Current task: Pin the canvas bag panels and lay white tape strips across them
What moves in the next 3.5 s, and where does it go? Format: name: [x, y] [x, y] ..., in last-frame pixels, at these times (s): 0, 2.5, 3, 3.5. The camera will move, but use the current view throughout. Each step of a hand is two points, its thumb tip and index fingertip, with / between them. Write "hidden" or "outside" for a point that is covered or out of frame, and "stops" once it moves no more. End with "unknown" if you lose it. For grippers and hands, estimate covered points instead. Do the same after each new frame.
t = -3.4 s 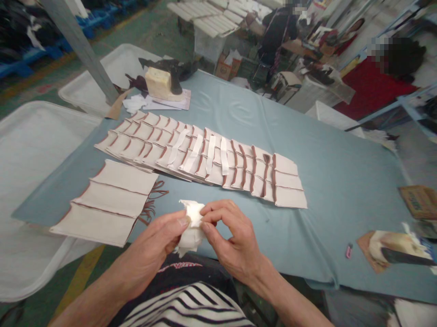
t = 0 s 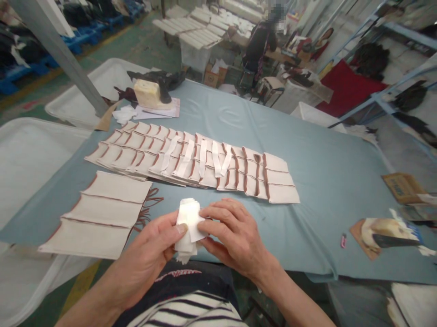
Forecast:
bundle of white tape strips: [188, 227] hidden hidden [209, 225]
white tape strip: hidden [240, 159] [238, 168] [238, 168]
right hand: [200, 234]/[193, 233] [245, 158]/[243, 161] [245, 180]/[241, 175] [218, 239]/[214, 225]

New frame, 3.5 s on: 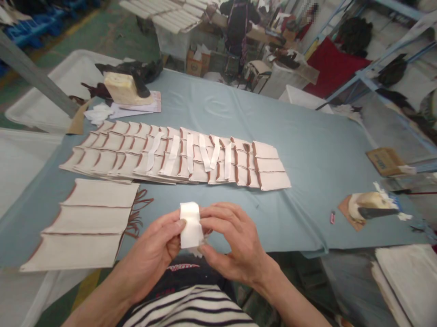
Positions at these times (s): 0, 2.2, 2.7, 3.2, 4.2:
bundle of white tape strips: [190, 226] hidden hidden [229, 203] [220, 232]
white tape strip: hidden [259, 119] [245, 145] [239, 157] [239, 157]
right hand: [201, 240]/[193, 227] [272, 100]/[264, 109] [255, 138]/[249, 145] [251, 160]/[249, 164] [225, 241]/[223, 243]

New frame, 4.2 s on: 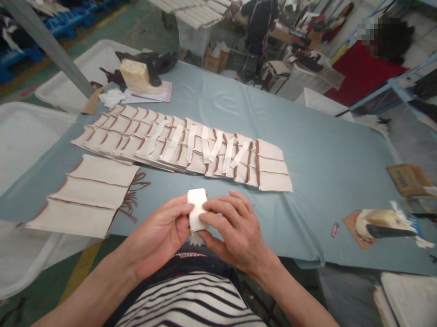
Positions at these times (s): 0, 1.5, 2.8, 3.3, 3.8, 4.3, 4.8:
bundle of white tape strips: [197, 212] [193, 199] hidden hidden [216, 209] [204, 217] [203, 234]
white tape strip: hidden hidden [243, 176] [254, 167] [268, 154] [219, 203] [209, 215]
left hand: [200, 206]/[209, 195] [195, 216]/[195, 215] unknown
right hand: [201, 222]/[196, 222] [199, 212]/[200, 221] [254, 144]/[259, 157] unknown

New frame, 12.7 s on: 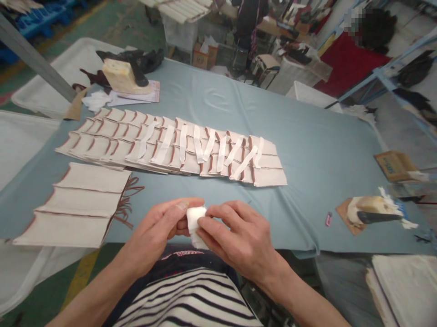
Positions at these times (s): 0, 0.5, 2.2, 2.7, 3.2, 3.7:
bundle of white tape strips: [197, 225] [200, 225] hidden hidden [215, 209] [215, 210]
white tape strip: hidden hidden [283, 160] [275, 167] [266, 174] [272, 170]
left hand: [192, 202]/[202, 206] [201, 218]/[205, 206] unknown
right hand: [200, 223]/[201, 227] [210, 212]/[207, 223] [311, 129]/[312, 131] unknown

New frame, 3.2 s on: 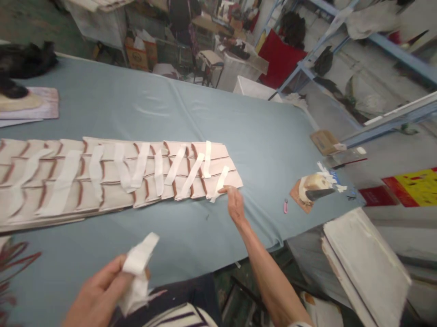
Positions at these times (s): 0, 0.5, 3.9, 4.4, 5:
bundle of white tape strips: [137, 272] outside hidden [120, 292] outside
white tape strip: hidden hidden [211, 188] [199, 208] [151, 251]
left hand: [140, 263]/[143, 273] outside/[108, 294] unknown
right hand: [221, 188]/[221, 184] outside [206, 173]/[205, 175] [185, 231]/[184, 222] [167, 257]/[166, 241]

